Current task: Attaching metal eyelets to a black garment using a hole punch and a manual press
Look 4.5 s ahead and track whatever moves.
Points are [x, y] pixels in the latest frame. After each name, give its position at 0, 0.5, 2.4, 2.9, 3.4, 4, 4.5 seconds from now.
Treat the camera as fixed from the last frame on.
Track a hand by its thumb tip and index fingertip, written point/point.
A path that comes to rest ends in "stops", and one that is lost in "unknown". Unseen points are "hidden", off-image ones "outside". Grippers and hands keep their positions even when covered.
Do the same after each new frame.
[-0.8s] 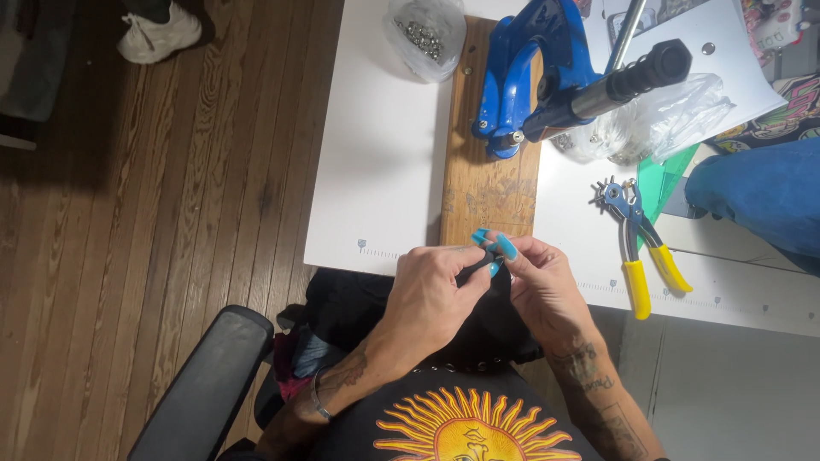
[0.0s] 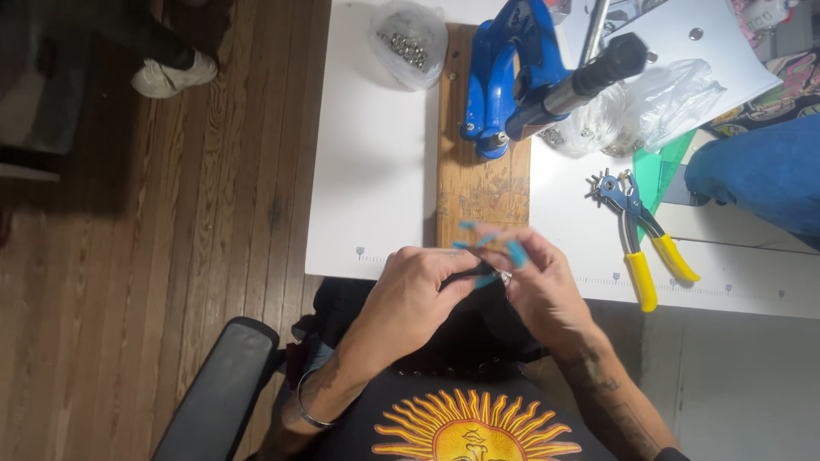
black garment: [442, 327] [490, 293] [478, 255] [478, 256] [481, 256] [481, 260] [474, 259]
metal lever handle of the blue press: [596, 28] [596, 28] hidden [684, 33] [708, 104] [677, 152] [662, 10]
left hand: [480, 272]/[491, 274] [501, 234]/[503, 231] [472, 122]/[472, 134] [475, 128]/[472, 141] [482, 129]/[477, 143] [484, 133]/[475, 141] [479, 130]/[470, 143]
right hand: [505, 252]/[495, 242] [540, 207]/[536, 235] unknown

